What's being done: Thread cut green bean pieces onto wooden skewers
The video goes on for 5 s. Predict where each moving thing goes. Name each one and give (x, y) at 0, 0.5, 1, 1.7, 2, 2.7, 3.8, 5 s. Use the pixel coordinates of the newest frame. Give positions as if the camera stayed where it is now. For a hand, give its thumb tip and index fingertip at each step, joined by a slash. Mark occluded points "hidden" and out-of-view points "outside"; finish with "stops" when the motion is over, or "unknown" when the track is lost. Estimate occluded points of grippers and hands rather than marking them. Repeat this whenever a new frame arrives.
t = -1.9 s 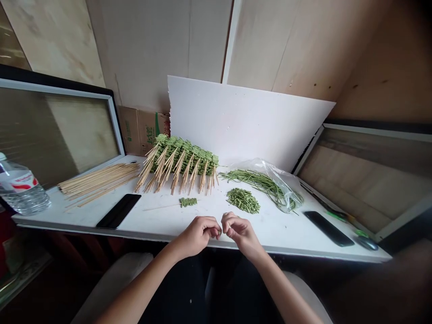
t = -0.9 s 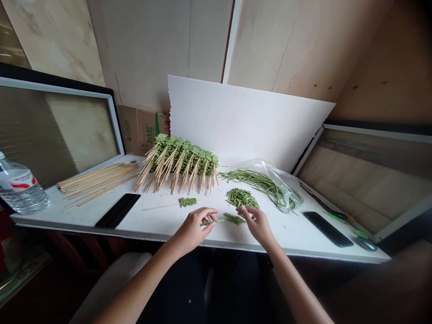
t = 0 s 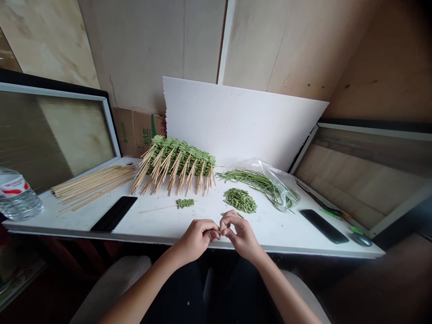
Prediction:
left hand: (216, 232)/(218, 244) (213, 217)/(216, 225) (215, 221)/(217, 227) (215, 222)/(217, 228) (211, 221)/(218, 220) (213, 225)/(218, 217) (215, 215)/(217, 228) (216, 222)/(218, 222)
right hand: (219, 227)/(221, 232) (244, 207)/(242, 208) (242, 213)/(243, 204) (234, 214)/(232, 214) (238, 212)/(238, 215) (218, 224)/(215, 223) (231, 212)/(230, 212) (219, 224)/(217, 223)

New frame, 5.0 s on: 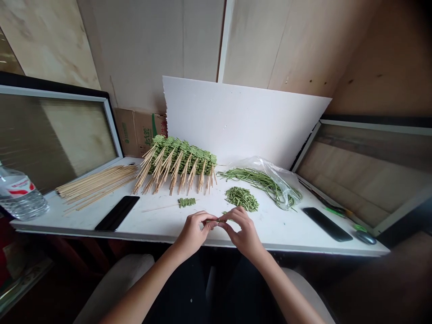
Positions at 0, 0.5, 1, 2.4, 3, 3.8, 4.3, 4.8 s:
wooden skewer with green bean pieces: (179, 203) (179, 203) (179, 203) (179, 204) (210, 195) (217, 200) stops
cut green bean piece: hidden hidden hidden (224, 206) (234, 196) (238, 197) (239, 198) (241, 199)
left hand: (218, 221)/(220, 221) (217, 228)/(221, 234) (214, 213)/(212, 216) (168, 206)/(170, 209) (190, 202)/(191, 202) (196, 206)/(198, 208) stops
right hand: (221, 223)/(219, 222) (219, 227)/(221, 230) (247, 201)/(246, 200) (226, 208)/(224, 209) (244, 195)/(240, 195) (246, 195)/(243, 195) stops

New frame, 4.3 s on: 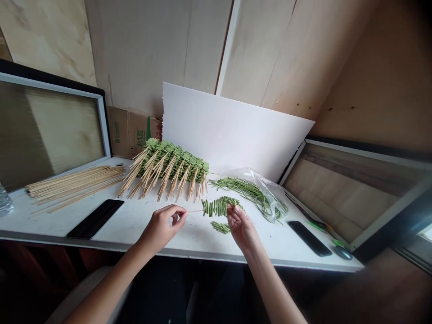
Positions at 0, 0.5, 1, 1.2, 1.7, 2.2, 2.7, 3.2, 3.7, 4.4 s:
cut green bean piece: hidden hidden hidden hidden hidden hidden (233, 224) (229, 217) (228, 212) (227, 212)
right hand: (235, 207)/(233, 206) (236, 207)/(235, 207) (235, 208)/(234, 204) (236, 207)/(235, 203) (233, 210)/(233, 210) (230, 213)/(229, 211) (231, 223)/(233, 227) (227, 219)/(230, 220) (234, 209)/(232, 207) (233, 208)/(231, 207)

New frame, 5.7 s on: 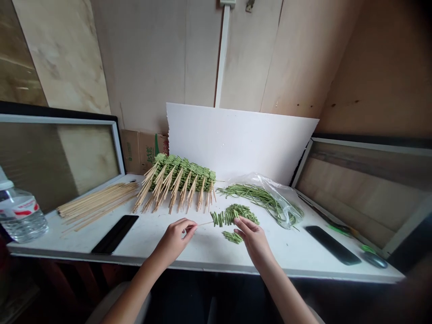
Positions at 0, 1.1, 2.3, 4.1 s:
left hand: (195, 228)/(198, 229) (188, 173)/(184, 170) (188, 167)/(182, 171) (96, 199)/(99, 202)
right hand: (237, 220)/(236, 218) (248, 250)/(243, 248) (243, 259)/(239, 250) (246, 235)/(243, 231)

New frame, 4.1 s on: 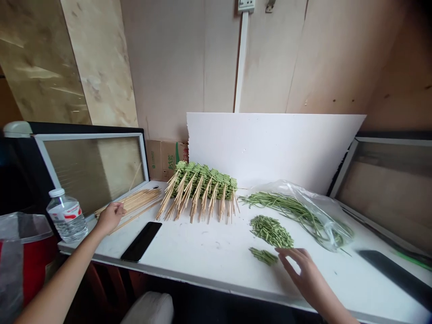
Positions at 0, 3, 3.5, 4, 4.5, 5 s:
wooden skewer: hidden hidden hidden (163, 197) (242, 233) (241, 239)
left hand: (124, 206)/(127, 208) (124, 211)/(121, 210) (121, 204)/(122, 207) (152, 206)/(153, 207) (218, 241)/(216, 246) (219, 247)/(218, 252)

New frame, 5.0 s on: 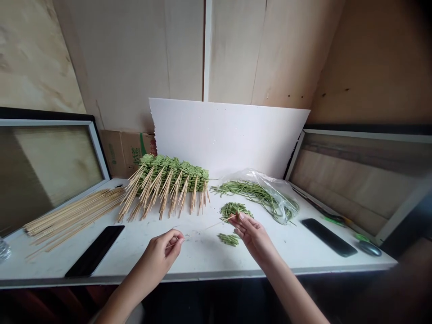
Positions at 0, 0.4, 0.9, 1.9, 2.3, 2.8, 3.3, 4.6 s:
wooden skewer: (206, 228) (204, 230) (203, 231) (205, 240) (206, 242) (198, 233) (199, 233) (209, 236)
cut green bean piece: (238, 215) (236, 217) (236, 219) (217, 231) (215, 232) (205, 228) (207, 229) (213, 235)
left hand: (184, 240)/(183, 245) (183, 241)/(183, 246) (182, 240)/(183, 245) (194, 245)/(195, 252) (198, 248)/(198, 258) (187, 241)/(187, 248) (188, 243)/(188, 249) (192, 247)/(192, 253)
right hand: (241, 215)/(235, 214) (238, 216)/(234, 215) (238, 216)/(234, 217) (218, 232)/(214, 235) (216, 234)/(212, 236) (240, 231)/(235, 231) (242, 230)/(239, 233) (240, 217)/(237, 216)

